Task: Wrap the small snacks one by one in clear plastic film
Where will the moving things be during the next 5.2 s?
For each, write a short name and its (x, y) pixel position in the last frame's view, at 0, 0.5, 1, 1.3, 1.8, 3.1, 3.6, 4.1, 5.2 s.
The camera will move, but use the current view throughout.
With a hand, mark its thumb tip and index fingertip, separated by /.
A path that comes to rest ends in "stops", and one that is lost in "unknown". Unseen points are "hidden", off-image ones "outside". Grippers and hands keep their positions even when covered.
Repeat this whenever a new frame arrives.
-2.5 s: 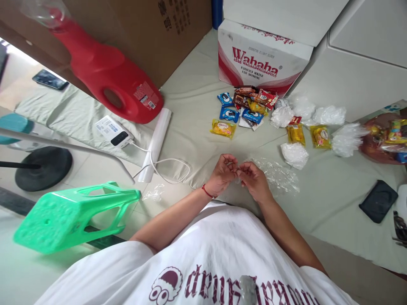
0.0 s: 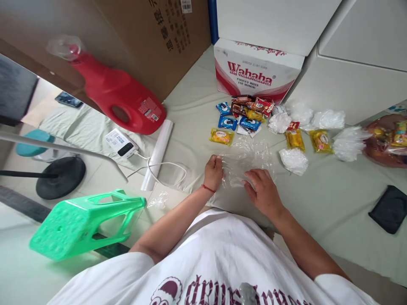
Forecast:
clear plastic film: (245, 163) (240, 179) (237, 178) (242, 177) (243, 173) (252, 171) (246, 178) (250, 171) (244, 173)
left hand: (220, 154)/(218, 164) (217, 164)/(213, 170) (213, 163)/(211, 164) (222, 165)/(227, 162) (240, 150)/(234, 142) (238, 162)/(245, 161) (236, 162)/(238, 151) (231, 160)/(230, 148) (231, 160)/(230, 148)
right hand: (251, 180)/(248, 174) (265, 172)/(260, 169) (250, 152)/(251, 141) (242, 155)/(247, 138) (242, 157)/(251, 135) (225, 182)/(221, 169) (259, 183)/(253, 172) (272, 129)/(269, 126) (247, 126)/(249, 117)

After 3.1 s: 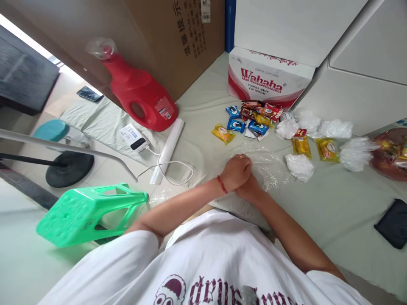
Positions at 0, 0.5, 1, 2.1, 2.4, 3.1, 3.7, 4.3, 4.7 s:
clear plastic film: (258, 174) (251, 180) (256, 173) (250, 175) (246, 175) (249, 177) stops
blue snack packet: (258, 128) (258, 128) (258, 128) (257, 128) (253, 126) (243, 123) (248, 174) (251, 169) (248, 169)
blue snack packet: (237, 125) (237, 125) (237, 125) (237, 125) (233, 123) (239, 125) (244, 171) (247, 167) (244, 166)
left hand: (245, 163)/(252, 163) (243, 164)/(244, 153) (238, 161)/(237, 150) (237, 161)/(237, 150) (237, 161)/(237, 150) (237, 162)/(237, 150) (237, 161)/(238, 150) (237, 160)/(237, 149) (230, 157)/(231, 147)
right hand: (230, 183)/(227, 169) (265, 185)/(259, 174) (280, 134)/(276, 131) (255, 130)/(257, 122) (236, 126)/(234, 118) (247, 128)/(243, 122) (252, 180)/(247, 166) (255, 175)/(251, 165) (253, 178)/(250, 161)

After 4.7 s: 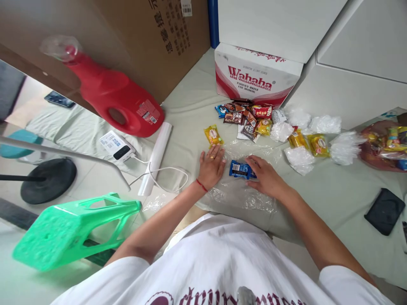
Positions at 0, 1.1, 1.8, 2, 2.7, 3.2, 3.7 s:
clear plastic film: (245, 181) (241, 162) (244, 161) (240, 169) (245, 169) (257, 174) (247, 171)
blue snack packet: (242, 170) (246, 170) (249, 170) (242, 174) (244, 169) (252, 173) (246, 170)
left hand: (223, 160)/(224, 150) (215, 150)/(215, 148) (238, 170)/(244, 165) (236, 171)/(240, 172) (226, 163)/(223, 168) (238, 166)/(239, 169) (241, 166)/(239, 161)
right hand: (248, 181)/(244, 163) (265, 164)/(267, 166) (247, 150)/(247, 151) (244, 169)/(241, 173) (246, 181)/(232, 177) (274, 164)/(275, 158) (253, 165)/(251, 167)

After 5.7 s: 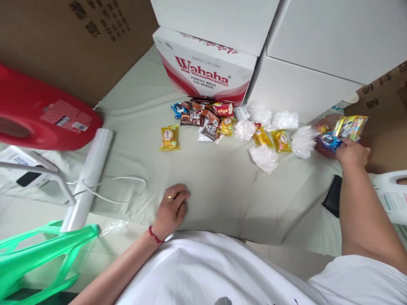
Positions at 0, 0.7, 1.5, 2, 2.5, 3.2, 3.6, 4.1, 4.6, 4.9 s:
clear plastic film: (244, 130) (247, 119) (199, 177) (199, 185) (205, 183) (215, 183) (217, 183) (217, 189) (214, 189) (213, 187)
left hand: (181, 202)/(189, 198) (176, 201)/(180, 201) (190, 168)/(199, 173) (205, 174)/(199, 188) (190, 164)/(190, 183) (203, 183)/(199, 182) (209, 180)/(210, 183) (212, 182)/(210, 187) (214, 183)/(212, 187) (207, 185)/(204, 188)
right hand: (341, 145)/(340, 141) (251, 126)/(253, 127) (213, 186)/(214, 184) (208, 190)/(207, 187) (214, 190)/(218, 174) (230, 175)/(230, 175) (225, 180)/(227, 178) (222, 187)/(225, 187) (222, 186)/(220, 188) (221, 182)/(225, 185)

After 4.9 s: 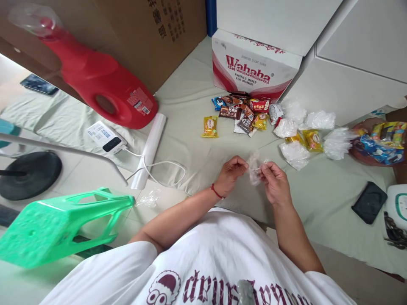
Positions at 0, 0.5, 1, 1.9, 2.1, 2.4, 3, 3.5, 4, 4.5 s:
clear plastic film: (254, 169) (246, 164) (247, 164) (248, 175) (246, 177) (247, 174) (248, 172) (244, 174) (237, 179) (244, 179)
brown and white snack packets: (245, 125) (245, 125) (245, 125) (245, 125) (245, 125) (245, 125) (245, 125) (248, 125) (239, 120) (247, 138)
left hand: (250, 165)/(245, 169) (228, 158)/(222, 160) (225, 159)/(220, 160) (219, 149)/(214, 151) (222, 146)/(217, 151) (219, 146)/(216, 144) (231, 158)/(232, 148) (231, 169)/(231, 150) stops
right hand: (262, 165)/(262, 169) (276, 173)/(278, 176) (284, 166)/(285, 160) (284, 200)/(276, 207) (297, 188)/(283, 188) (222, 193)/(217, 181) (241, 185)/(233, 182) (255, 126)/(253, 123) (234, 127)/(241, 119) (254, 145)/(252, 138)

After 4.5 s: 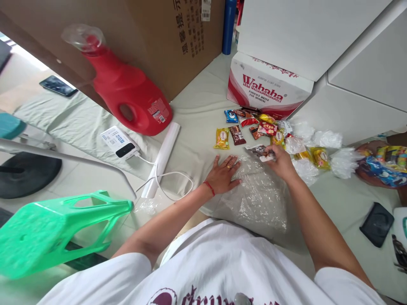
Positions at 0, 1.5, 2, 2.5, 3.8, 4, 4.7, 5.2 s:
clear plastic film: (254, 193) (251, 196) (250, 195) (250, 195) (251, 190) (251, 183) (254, 180) (249, 189)
brown and white snack packets: (259, 152) (260, 179) (262, 178) (269, 182) (252, 190) (252, 190) (253, 186) (246, 189)
right hand: (265, 159)/(263, 153) (267, 188)/(262, 173) (267, 188)/(262, 170) (275, 193)/(267, 174) (278, 211)/(274, 215) (275, 186)/(277, 193) (256, 164)/(252, 164) (253, 206)/(243, 198)

